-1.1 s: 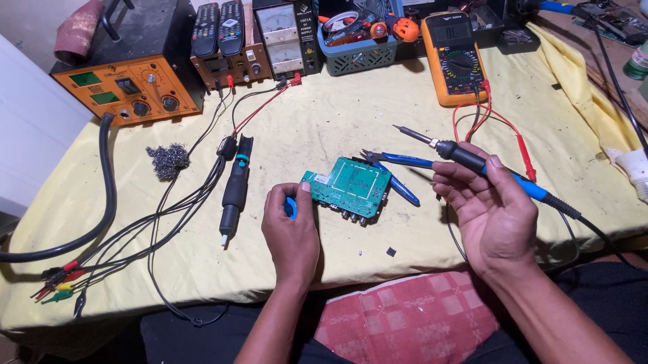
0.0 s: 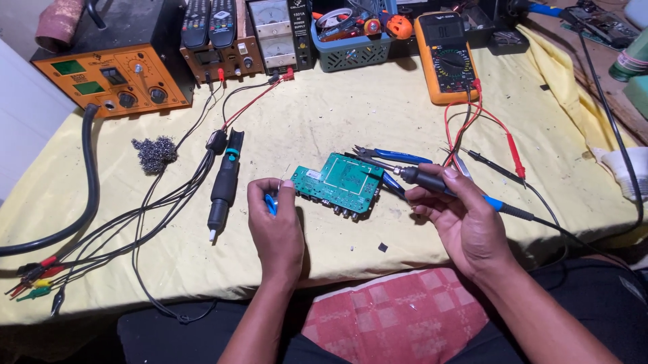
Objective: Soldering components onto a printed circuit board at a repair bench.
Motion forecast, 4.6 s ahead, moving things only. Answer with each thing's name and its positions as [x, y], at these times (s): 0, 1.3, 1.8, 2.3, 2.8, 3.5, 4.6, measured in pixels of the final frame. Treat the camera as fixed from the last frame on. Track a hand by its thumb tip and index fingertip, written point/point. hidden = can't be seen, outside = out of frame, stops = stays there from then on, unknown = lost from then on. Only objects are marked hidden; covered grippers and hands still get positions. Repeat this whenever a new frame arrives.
blue and black soldering iron: [446, 187] [439, 205] [437, 203] [408, 188] [394, 195] [389, 197] [388, 199]
small blue solder wire spool: [270, 204] [294, 207] [280, 206] [276, 205] [283, 203] [270, 204] [266, 205]
left hand: [286, 180]/[281, 188] [314, 200]/[312, 208] [298, 193]/[298, 202] [289, 192]/[292, 199] [293, 193]/[295, 201] [282, 192]/[283, 201] [278, 190]/[280, 196]
right hand: [449, 172]/[422, 164] [421, 196]/[411, 190] [418, 195]/[407, 186] [386, 182]/[378, 170] [372, 190]/[364, 180] [366, 193]/[358, 183] [366, 196]/[359, 183]

